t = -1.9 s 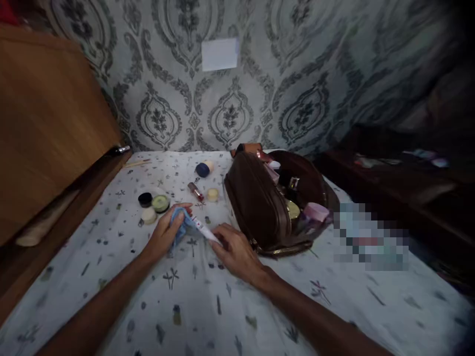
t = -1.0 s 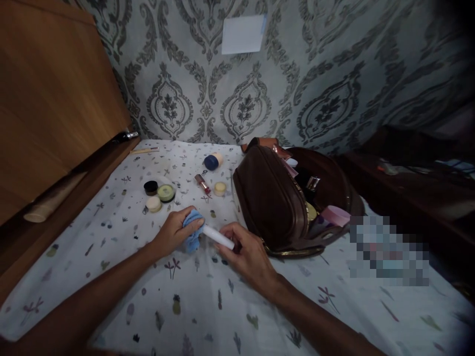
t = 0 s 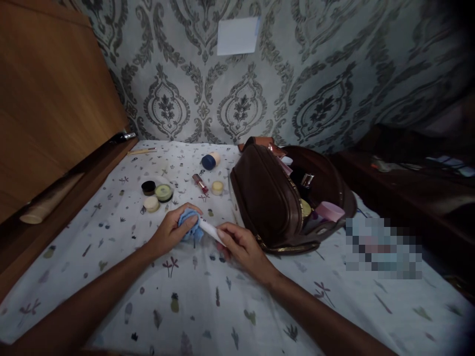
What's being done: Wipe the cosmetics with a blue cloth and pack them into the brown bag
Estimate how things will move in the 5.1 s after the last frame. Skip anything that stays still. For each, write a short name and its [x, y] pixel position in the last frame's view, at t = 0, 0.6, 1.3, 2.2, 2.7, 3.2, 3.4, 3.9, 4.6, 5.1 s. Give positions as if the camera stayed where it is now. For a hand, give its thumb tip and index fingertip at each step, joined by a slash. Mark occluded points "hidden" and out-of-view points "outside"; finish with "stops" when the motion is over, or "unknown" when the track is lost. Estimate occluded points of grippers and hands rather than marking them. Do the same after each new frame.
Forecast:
blue cloth: [191, 224] [190, 231] [194, 234] [194, 240] [219, 261] [266, 234] [252, 230] [298, 248] [307, 252] [308, 253]
white cosmetic tube: [211, 231] [214, 233] [210, 258] [219, 236] [258, 251] [435, 233] [416, 220] [339, 211] [357, 213] [332, 213]
left hand: [199, 216]/[202, 217] [204, 223]/[201, 230] [204, 216]/[202, 227] [214, 244]/[214, 239] [217, 254]/[238, 236] [275, 235]/[316, 221] [262, 240]/[307, 224] [295, 241]/[318, 226] [286, 243]/[327, 223] [290, 247]/[325, 225]
right hand: [216, 230]/[215, 242] [213, 237]/[213, 235] [205, 254]/[208, 254] [223, 237]/[219, 231] [275, 260]/[278, 260] outside [444, 219]/[464, 214] [346, 220]/[333, 222] [362, 215]/[344, 217] [338, 214]/[329, 219]

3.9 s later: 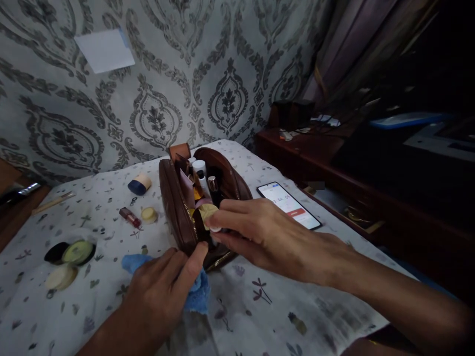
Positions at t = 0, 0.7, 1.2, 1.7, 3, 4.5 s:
blue cloth: [186, 285] [193, 287] [195, 286] [195, 286] [138, 282] [125, 231]
white cosmetic tube: [213, 223] [221, 224] [203, 231] [198, 229] hidden hidden
left hand: [185, 275]/[208, 242] [185, 276]/[209, 240] [191, 278]/[209, 241] [181, 271]/[213, 239] [145, 279]/[162, 257] [115, 235]/[128, 224]
right hand: [217, 233]/[211, 238] [229, 221]/[220, 227] [216, 225]/[213, 232] [224, 231]/[221, 248] [217, 254]/[196, 254] [127, 276]/[134, 269]

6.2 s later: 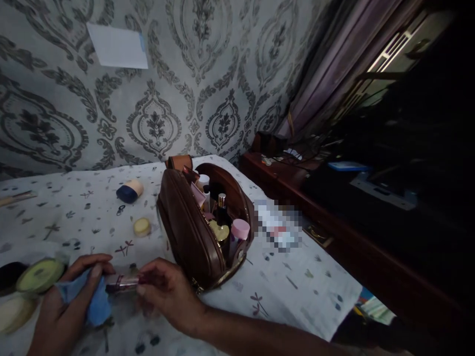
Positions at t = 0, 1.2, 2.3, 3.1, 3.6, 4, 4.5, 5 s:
blue cloth: hidden [111, 294] [125, 301] [104, 308] [128, 288] [127, 285] [114, 278] [112, 274]
red and silver lip gloss: [123, 284] [153, 286] [167, 320] [139, 339] [149, 284] [140, 279] [142, 298] [138, 308]
right hand: [128, 294]/[137, 280] [139, 282]/[143, 275] [129, 298]/[121, 303] outside/[115, 315] [123, 319]/[132, 275] [130, 299]/[141, 254] [141, 283]/[138, 257] [134, 291]/[127, 269]

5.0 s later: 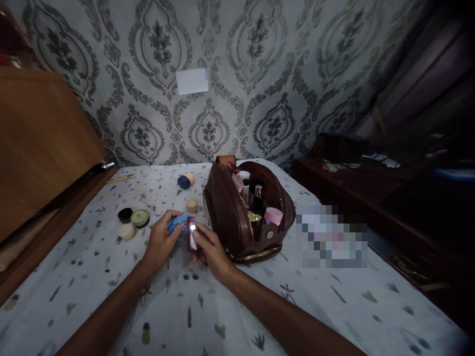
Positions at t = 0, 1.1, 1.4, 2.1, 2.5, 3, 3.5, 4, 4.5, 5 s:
blue cloth: [177, 222] [185, 245] [173, 248] [168, 243] [175, 257] [165, 240] [176, 258] [165, 239] [176, 257] [163, 240]
red and silver lip gloss: [193, 236] [195, 231] [191, 237] [184, 242] [186, 236] [182, 250] [187, 239] [186, 244] [184, 238] [182, 248]
left hand: [183, 221]/[183, 218] [185, 247]/[194, 245] [180, 246]/[185, 243] [176, 241]/[178, 238] [180, 255]/[188, 253] [170, 236]/[173, 233] [182, 256]/[188, 254] [169, 235]/[172, 233] [180, 255]/[187, 252] [170, 235]/[170, 233]
right hand: [191, 230]/[184, 224] [192, 229]/[190, 229] [190, 230]/[189, 221] [184, 238]/[181, 226] [186, 235]/[184, 222] [183, 243]/[176, 230] [187, 235]/[183, 225] [184, 236]/[180, 231] [186, 235]/[182, 231] [180, 244]/[177, 236]

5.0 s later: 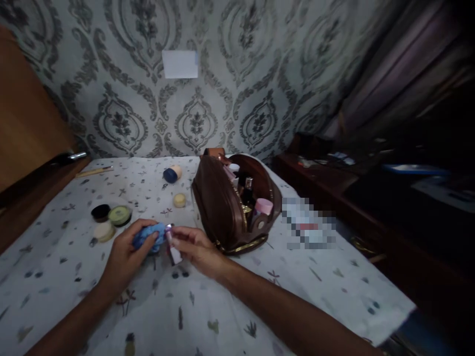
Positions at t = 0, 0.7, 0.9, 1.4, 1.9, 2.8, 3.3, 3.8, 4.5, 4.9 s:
blue cloth: [151, 237] [163, 253] [162, 248] [156, 244] [162, 245] [169, 258] [170, 258] [172, 258] [164, 237] [172, 171]
red and silver lip gloss: [173, 244] [181, 235] [177, 237] [178, 237] [244, 155] [238, 170] hidden hidden hidden hidden
left hand: [159, 231]/[159, 229] [174, 251]/[172, 245] [172, 246]/[170, 245] [162, 236]/[160, 237] [166, 239]/[164, 241] [175, 255]/[178, 251] [175, 256]/[177, 253] [175, 255]/[175, 258] [170, 229]/[166, 231] [178, 167]/[175, 161]
right hand: [172, 240]/[166, 232] [181, 233]/[175, 221] [179, 235]/[171, 226] [170, 251]/[169, 248] [241, 157]/[236, 143] [252, 174]/[245, 176] [257, 186]/[250, 184] [258, 182]/[254, 186] [175, 255]/[169, 252] [182, 249]/[172, 245]

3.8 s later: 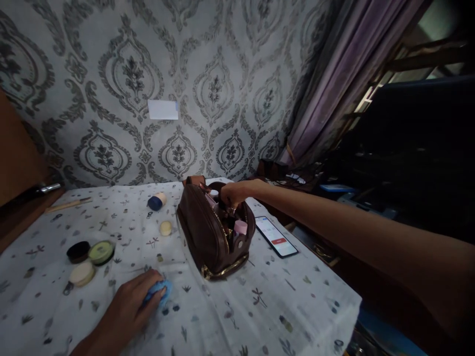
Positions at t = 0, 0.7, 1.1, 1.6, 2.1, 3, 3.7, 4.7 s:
blue cloth: [160, 292] [152, 270] [156, 199] [160, 208] [134, 242] [145, 278] [124, 303] hidden
peach container with navy cap: [157, 202] [157, 202] [160, 199] [159, 205] [148, 232] [157, 266] [149, 291] [156, 280]
left hand: [164, 288]/[163, 292] [158, 261]/[153, 263] [162, 195]/[159, 189] [166, 207]/[162, 202] [149, 220]/[137, 230] [159, 263]/[161, 253] [157, 256]/[155, 258] [158, 303]/[160, 268]
right hand: [234, 206]/[231, 209] [164, 288]/[157, 286] [170, 281]/[159, 278] [169, 280]/[160, 278] [171, 272]/[169, 246] [163, 285]/[162, 252] [161, 302]/[152, 278] [161, 297]/[159, 258]

